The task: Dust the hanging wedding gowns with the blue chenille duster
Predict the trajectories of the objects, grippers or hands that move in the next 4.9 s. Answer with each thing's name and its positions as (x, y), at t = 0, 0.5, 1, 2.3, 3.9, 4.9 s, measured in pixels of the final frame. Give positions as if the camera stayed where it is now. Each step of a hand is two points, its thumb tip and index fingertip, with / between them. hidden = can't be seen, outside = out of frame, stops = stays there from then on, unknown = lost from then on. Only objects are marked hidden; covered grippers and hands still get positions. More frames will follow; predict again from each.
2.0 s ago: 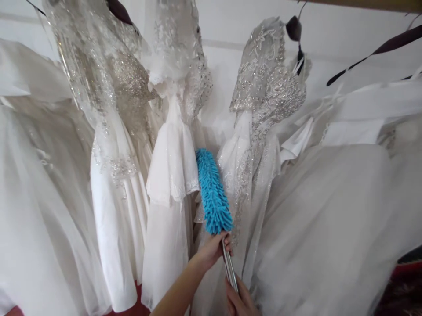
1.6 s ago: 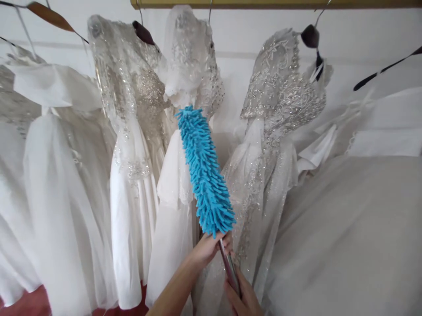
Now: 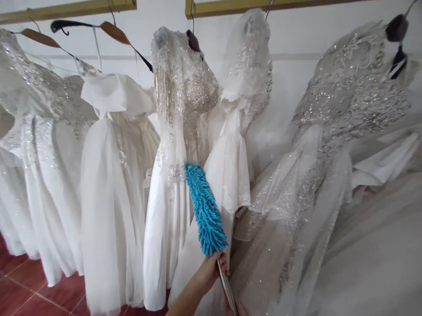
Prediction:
blue chenille duster with metal handle: (210, 227) (197, 210) (186, 190) (195, 211) (134, 192) (133, 192)
left hand: (224, 248)/(221, 261) (204, 231)/(201, 242) (191, 206)/(187, 217) (204, 227)/(200, 235) (108, 218)/(113, 230) (133, 205)/(128, 215)

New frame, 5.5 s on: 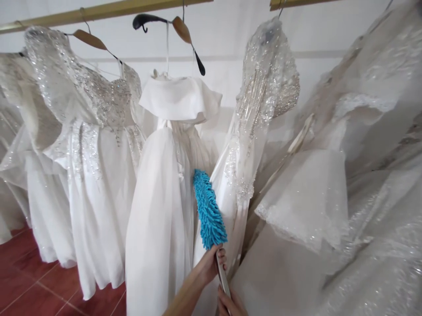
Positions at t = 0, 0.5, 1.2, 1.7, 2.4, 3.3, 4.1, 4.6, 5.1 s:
blue chenille duster with metal handle: (212, 224) (201, 221) (184, 213) (188, 227) (178, 198) (127, 212) (122, 182) (123, 214) (118, 213)
left hand: (225, 242)/(217, 255) (210, 242)/(203, 249) (189, 233)/(182, 238) (194, 247)/(186, 253) (169, 229)/(166, 241) (116, 228)/(117, 236) (118, 199)/(114, 204) (125, 228)/(119, 232) (124, 226)/(118, 230)

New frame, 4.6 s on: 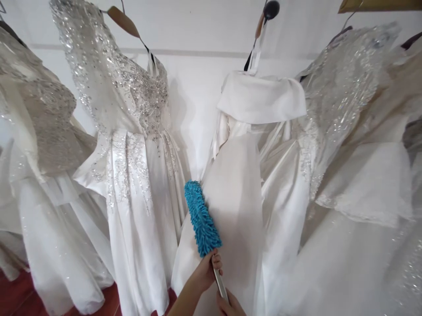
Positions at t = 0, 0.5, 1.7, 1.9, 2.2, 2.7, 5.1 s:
blue chenille duster with metal handle: (205, 233) (204, 234) (185, 235) (177, 223) (158, 202) (162, 232) (67, 209)
left hand: (219, 249)/(214, 255) (219, 247)/(215, 253) (195, 252)/(191, 256) (187, 241)/(181, 246) (167, 222)/(160, 228) (171, 247)/(166, 250) (65, 229)/(70, 239)

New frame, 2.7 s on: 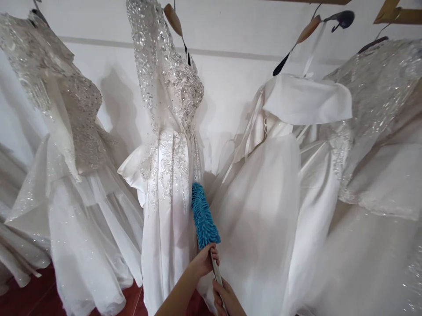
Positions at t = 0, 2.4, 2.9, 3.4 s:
blue chenille duster with metal handle: (206, 229) (125, 207) (127, 219) (122, 217)
left hand: (217, 244)/(214, 246) (133, 227)/(134, 238) (132, 236)/(133, 244) (123, 232)/(125, 240)

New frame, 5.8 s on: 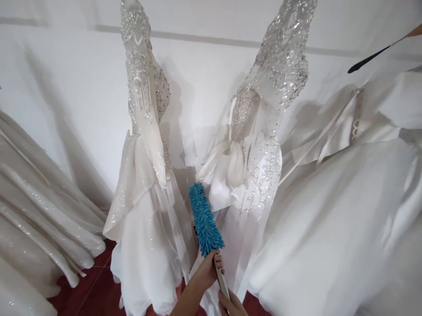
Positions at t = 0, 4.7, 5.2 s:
blue chenille duster with metal handle: (208, 234) (177, 216) (182, 210)
left hand: (220, 249)/(216, 254) (188, 233)/(181, 241) (191, 227)/(185, 236)

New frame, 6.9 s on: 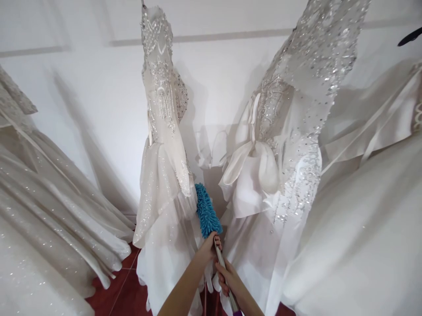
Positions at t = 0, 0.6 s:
blue chenille duster with metal handle: (209, 222) (204, 195)
left hand: (222, 230)/(216, 235) (216, 211)/(211, 219)
right hand: (215, 259)/(214, 262) (212, 248)/(212, 248)

